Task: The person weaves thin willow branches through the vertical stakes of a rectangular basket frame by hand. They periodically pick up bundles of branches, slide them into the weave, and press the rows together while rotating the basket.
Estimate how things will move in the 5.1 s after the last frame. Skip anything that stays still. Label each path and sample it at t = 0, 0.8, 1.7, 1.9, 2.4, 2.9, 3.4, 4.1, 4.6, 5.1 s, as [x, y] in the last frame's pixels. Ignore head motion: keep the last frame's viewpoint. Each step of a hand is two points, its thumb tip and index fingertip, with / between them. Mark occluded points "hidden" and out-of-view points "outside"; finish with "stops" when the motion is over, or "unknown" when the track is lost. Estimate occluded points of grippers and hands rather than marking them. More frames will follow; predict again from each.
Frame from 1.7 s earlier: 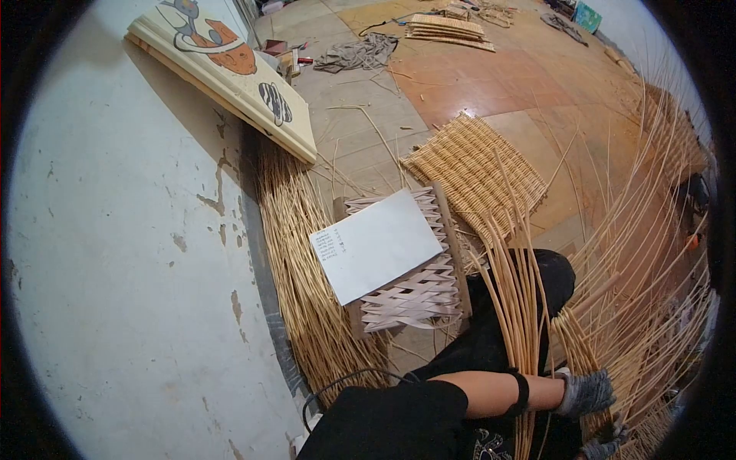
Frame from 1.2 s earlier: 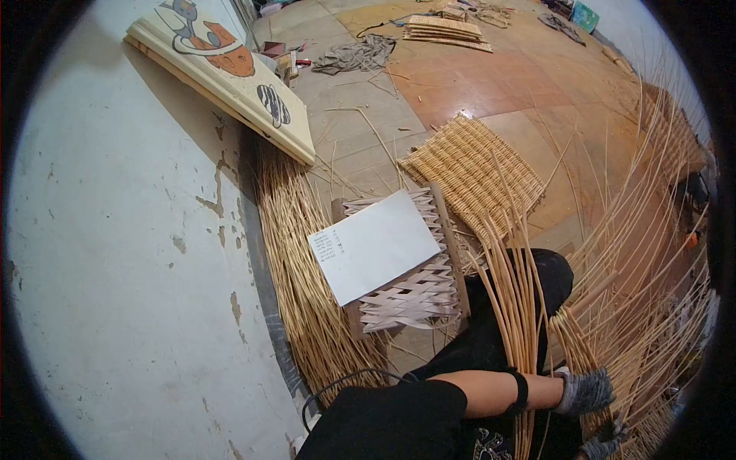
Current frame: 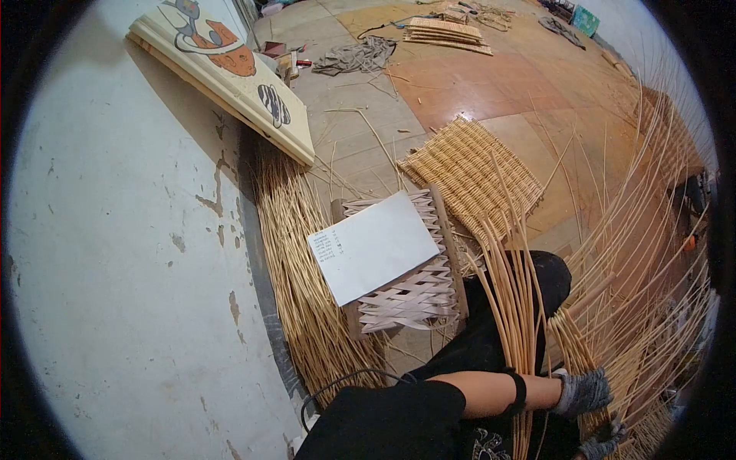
rectangular wicker basket frame: [581, 360] [574, 359] [606, 386] [605, 385] [600, 388] [604, 395] [612, 403] [608, 400] [604, 402] [630, 391]
left hand: [593, 404]/[599, 396] [589, 406]/[595, 397] [600, 408]/[597, 397] [607, 396]/[600, 387] [606, 402]/[600, 389] [635, 382]/[630, 366] [638, 389]/[654, 355] [615, 426]/[606, 414] [583, 448]/[613, 436] [648, 263]/[636, 282]
right hand: [614, 420]/[617, 414] [613, 422]/[615, 415] [625, 454]/[620, 459] [668, 349]/[682, 343] unknown

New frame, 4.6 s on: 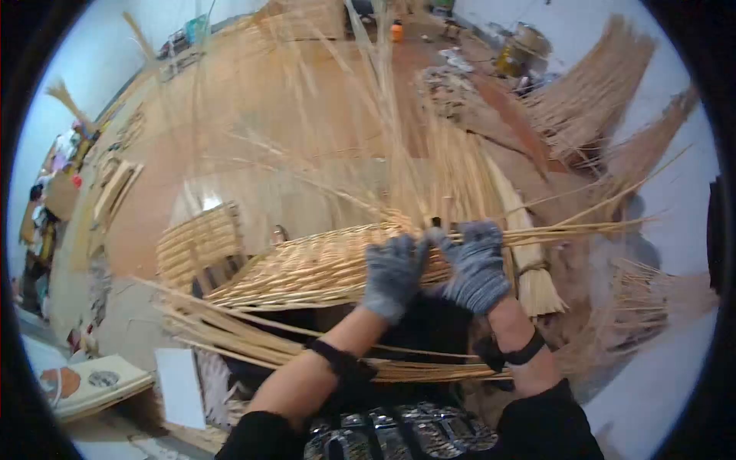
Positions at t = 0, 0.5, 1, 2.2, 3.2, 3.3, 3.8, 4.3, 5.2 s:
rectangular wicker basket frame: [333, 267] [344, 229] [374, 201] [348, 162] [334, 274] [326, 274] [324, 271] [327, 269] [333, 268]
bundle of willow branches: [385, 370] [385, 370] [385, 370] [385, 370] [385, 370] [385, 370] [385, 370] [385, 370] [334, 368]
left hand: [429, 277]/[428, 235] [183, 208]/[198, 223] [218, 222]/[237, 238] [152, 201]/[158, 227] [195, 269]/[202, 287] [192, 271]/[198, 287] [389, 295]/[381, 259] [411, 296]/[412, 256] [284, 364]/[280, 341]
right hand: [437, 288]/[450, 236] [459, 142]/[478, 154] [498, 156]/[510, 157] [511, 123]/[515, 102] [420, 298]/[439, 264] [422, 296]/[442, 261] [422, 277]/[437, 248] [447, 267]/[450, 244] [392, 371]/[394, 357]

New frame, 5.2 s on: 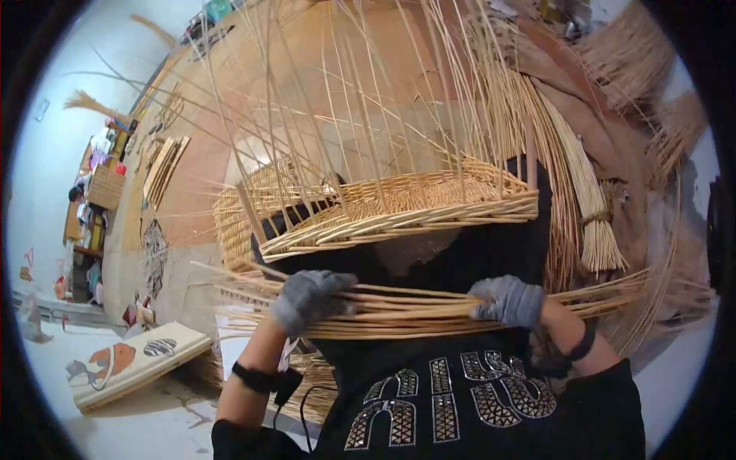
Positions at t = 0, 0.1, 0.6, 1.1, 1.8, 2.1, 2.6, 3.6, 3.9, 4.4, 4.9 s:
bundle of willow branches: [408, 313] [409, 309] [384, 311] [423, 316] [461, 322] [484, 302] stops
thin willow branch: hidden hidden [419, 260] [547, 203] [623, 189] [568, 196] [591, 184] [582, 194] [603, 179] [597, 189] [580, 291]
left hand: [355, 310]/[351, 285] [355, 302]/[351, 274] [306, 287]/[309, 271] [387, 243]/[389, 228] [357, 318]/[362, 299] [432, 230]/[432, 207] [504, 185]/[487, 191] [525, 232]/[508, 164] [489, 234]/[503, 194] [527, 228]/[527, 182] [523, 220]/[526, 183]
right hand: [469, 315]/[470, 301] [470, 298]/[475, 290] [552, 248]/[554, 242] [477, 253]/[477, 217] [616, 185]/[604, 194] [570, 184]/[562, 196] [554, 186]/[557, 191] [584, 179]/[577, 184] [578, 175]/[567, 192] [573, 185]/[562, 193] [533, 234]/[531, 220]

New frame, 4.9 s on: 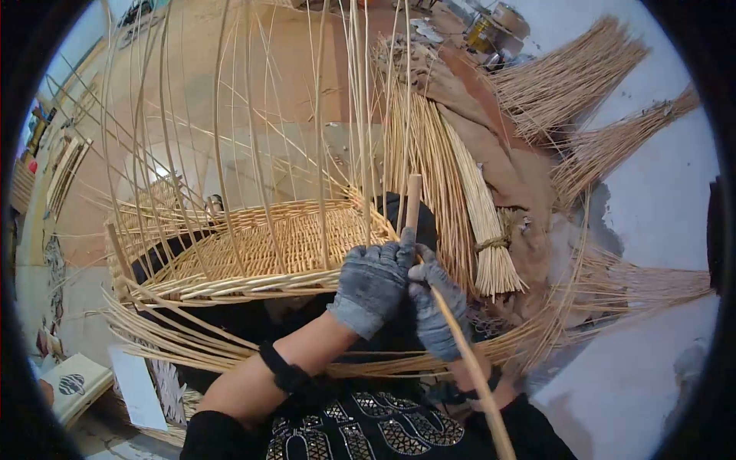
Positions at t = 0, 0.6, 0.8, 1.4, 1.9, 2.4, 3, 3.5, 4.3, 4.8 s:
bundle of willow branches: [362, 367] [362, 367] [362, 367] [324, 369] [285, 366] [288, 367] [332, 366] stops
thin willow branch: [466, 351] [239, 277] [286, 199] hidden hidden hidden hidden hidden hidden hidden
thin willow branch: hidden hidden hidden hidden hidden [246, 398] outside [432, 239] [323, 96] [492, 270]
left hand: [401, 273]/[406, 234] [276, 267]/[275, 271] [298, 178]/[292, 197] [279, 356]/[283, 337] [213, 353]/[214, 349] [223, 389]/[226, 357] [271, 372]/[293, 357] [294, 188]/[296, 155] [344, 228]/[329, 254] [376, 249]/[335, 258]
right hand: [410, 291]/[408, 277] [400, 240]/[400, 229] [379, 255]/[398, 233] [423, 228]/[409, 227] [363, 352]/[363, 343] [359, 354]/[357, 342] [401, 370]/[363, 337] [466, 239]/[456, 247] [318, 130]/[338, 74] [488, 234]/[478, 232]

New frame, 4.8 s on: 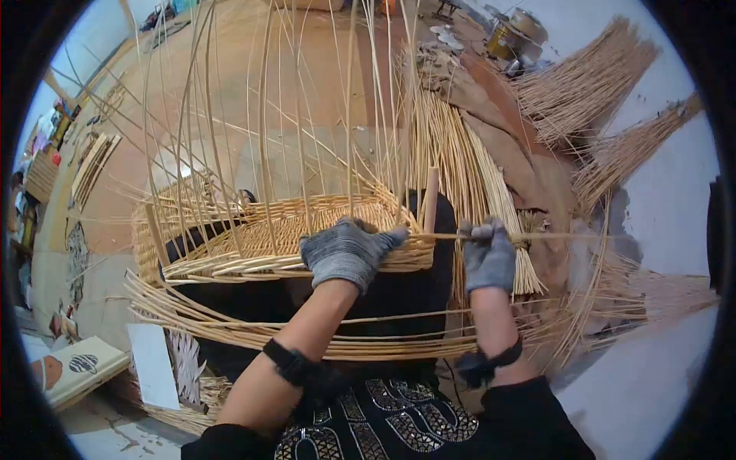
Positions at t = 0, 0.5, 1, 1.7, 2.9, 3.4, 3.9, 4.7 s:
bundle of willow branches: [368, 345] [368, 345] [318, 344] [352, 346] stops
thin willow branch: [495, 236] [487, 240] [434, 200] [434, 200] [434, 200] [434, 200] [511, 217] [477, 201]
thin willow branch: [408, 315] [408, 315] [408, 315] [401, 277] [330, 109] [479, 281] [507, 222] [496, 217]
left hand: [395, 231]/[358, 241] [368, 258]/[342, 224] [248, 354]/[251, 338] [261, 314]/[274, 300] [337, 225]/[318, 241] [356, 220]/[324, 240] [400, 229]/[375, 197] [341, 270]/[319, 210]
right hand: [500, 221]/[491, 220] [476, 228]/[471, 232] [388, 351]/[391, 346] [454, 271]/[423, 289] [316, 117]/[323, 91] [454, 238]/[437, 247] [492, 214]/[489, 220] [389, 267]/[392, 228]

